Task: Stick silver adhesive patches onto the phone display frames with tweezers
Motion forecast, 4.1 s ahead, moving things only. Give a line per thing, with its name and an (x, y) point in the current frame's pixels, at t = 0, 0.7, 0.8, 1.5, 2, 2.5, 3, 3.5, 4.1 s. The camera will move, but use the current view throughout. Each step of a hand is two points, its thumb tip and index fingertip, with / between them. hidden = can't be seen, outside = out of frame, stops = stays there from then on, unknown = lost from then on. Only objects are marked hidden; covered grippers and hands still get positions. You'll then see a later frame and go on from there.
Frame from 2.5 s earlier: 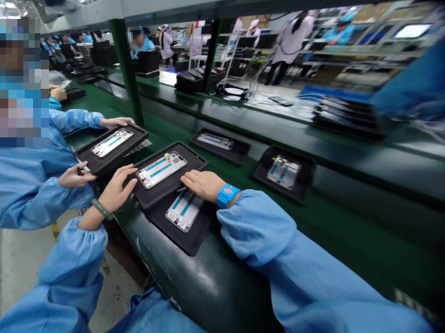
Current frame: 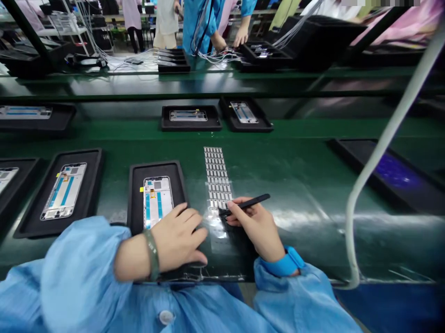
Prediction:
black tweezers: (246, 203) (241, 202) (242, 202) (241, 203) (221, 177) (186, 174) (174, 167) stops
sheet of silver adhesive patches: (218, 183) (218, 183) (218, 183) (211, 180) (209, 168) stops
left hand: (205, 265)/(202, 235) (218, 242)/(220, 226) (218, 242)/(220, 226) (218, 241)/(220, 224) (196, 203)/(196, 200) (162, 195)/(162, 201) (157, 202)/(155, 191) stops
right hand: (227, 202)/(232, 201) (223, 202)/(228, 201) (223, 202)/(228, 202) (224, 202)/(228, 202) (210, 176)/(213, 176) (170, 181)/(174, 178) (161, 167)/(169, 169) (160, 173)/(166, 175) (160, 173)/(166, 175)

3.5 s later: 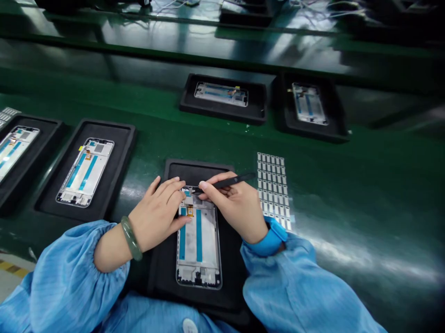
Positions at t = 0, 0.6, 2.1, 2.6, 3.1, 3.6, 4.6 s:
left hand: (187, 216)/(186, 200) (188, 216)/(186, 200) (189, 210)/(194, 193) stops
right hand: (201, 183)/(207, 185) (201, 183)/(206, 186) (201, 181)/(203, 180) (198, 182)/(200, 180) (198, 183)/(199, 181) (199, 183)/(200, 181) (200, 184)/(196, 184)

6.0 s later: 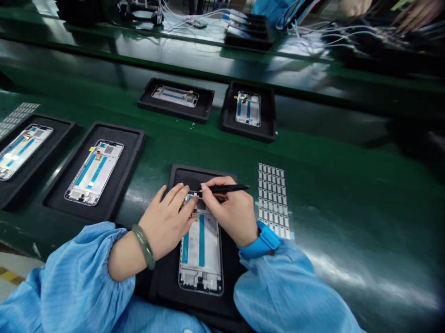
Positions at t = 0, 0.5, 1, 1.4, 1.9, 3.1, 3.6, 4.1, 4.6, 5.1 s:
black tweezers: (223, 189) (227, 185) (237, 240) (290, 219) (357, 192) (357, 253) (345, 257) (322, 268) (296, 264) (303, 270)
black tray with phone frame: (201, 240) (201, 240) (201, 240) (277, 172) (403, 136) stops
black tray with phone frame: (249, 110) (249, 110) (249, 110) (249, 110) (249, 110) (217, 124) (199, 202) (193, 257) (192, 248) (192, 248)
sheet of silver adhesive patches: (273, 200) (273, 200) (273, 200) (273, 200) (273, 200) (273, 200) (273, 200) (273, 200) (273, 200) (268, 218)
left hand: (193, 216)/(197, 198) (192, 214)/(198, 200) (190, 215)/(195, 203) (175, 191)/(179, 170) (220, 154)/(223, 140) (210, 153)/(209, 147) (182, 247)/(191, 244) outside/(216, 315) (249, 309)/(247, 272) (248, 304)/(250, 271)
right hand: (206, 186)/(206, 187) (209, 181)/(209, 182) (254, 228)/(231, 218) (307, 198)/(290, 188) (341, 184)/(333, 181) (323, 235)/(325, 232) (311, 239)/(317, 237) (289, 252)/(295, 253) (267, 254)/(271, 252) (274, 258)/(279, 257)

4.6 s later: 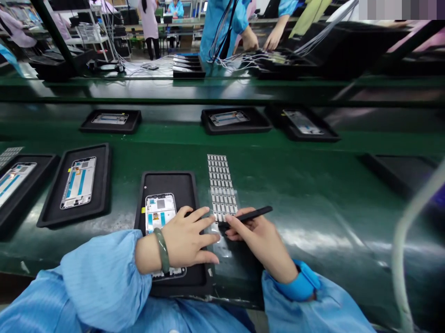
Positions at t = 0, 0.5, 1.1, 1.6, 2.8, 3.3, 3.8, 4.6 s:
black tweezers: (246, 216) (250, 219) (250, 221) (249, 222) (255, 225) (247, 221) (263, 202) (178, 178)
sheet of silver adhesive patches: (222, 189) (219, 187) (225, 188) (221, 188) (222, 196) (224, 196) (226, 180) (226, 180)
left hand: (220, 263)/(219, 238) (221, 260)/(220, 236) (220, 263)/(220, 238) (220, 269)/(221, 239) (213, 234)/(217, 239) (215, 235)/(219, 237) (227, 231)/(224, 214) (156, 211)/(155, 204)
right hand: (224, 215)/(232, 216) (229, 216)/(237, 218) (229, 218)/(236, 220) (229, 218)/(236, 222) (234, 221)/(240, 225) (229, 219)/(233, 220) (244, 198)/(249, 199) (165, 181)/(173, 179)

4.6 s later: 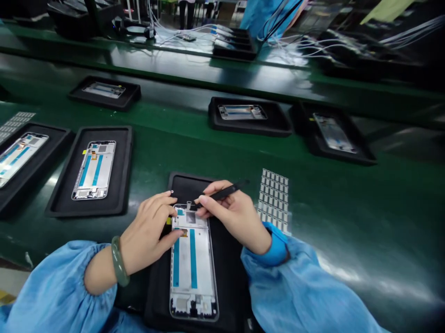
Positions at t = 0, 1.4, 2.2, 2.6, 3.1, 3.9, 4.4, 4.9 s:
black tweezers: (217, 195) (224, 190) (215, 199) (214, 199) (215, 199) (214, 201) (213, 200) (208, 199)
left hand: (178, 227)/(178, 218) (184, 225)/(188, 213) (187, 225)/(190, 209) (184, 224)/(189, 208) (184, 224)/(189, 209) unknown
right hand: (200, 196)/(207, 192) (200, 190)/(205, 190) (195, 198)/(195, 196) (195, 199)/(194, 196) (195, 199)/(195, 196) (195, 200)/(194, 197) (195, 199)/(192, 197) (191, 199)/(188, 198)

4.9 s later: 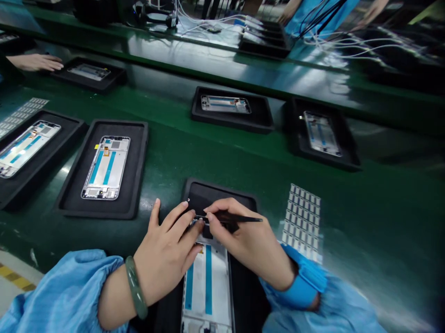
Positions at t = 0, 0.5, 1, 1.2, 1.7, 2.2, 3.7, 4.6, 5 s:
black tweezers: (231, 217) (245, 215) (238, 216) (239, 216) (239, 215) (240, 215) (236, 217) (257, 262) (324, 245)
black tray with phone frame: (212, 266) (212, 266) (212, 266) (212, 266) (212, 266) (212, 266) (212, 266) (212, 266) (264, 243)
left hand: (198, 240)/(204, 222) (198, 244)/(204, 223) (195, 240)/(204, 223) (194, 241)/(203, 223) (195, 240)/(205, 223) (196, 240)/(204, 222) (197, 239)/(201, 223) (192, 238)/(200, 222) (197, 229)/(200, 207)
right hand: (210, 214)/(206, 213) (218, 210)/(218, 209) (213, 213)/(211, 209) (213, 212)/(212, 209) (213, 212)/(213, 209) (212, 213)/(213, 209) (213, 211)/(212, 211) (284, 264)/(250, 249) (336, 252)/(313, 234)

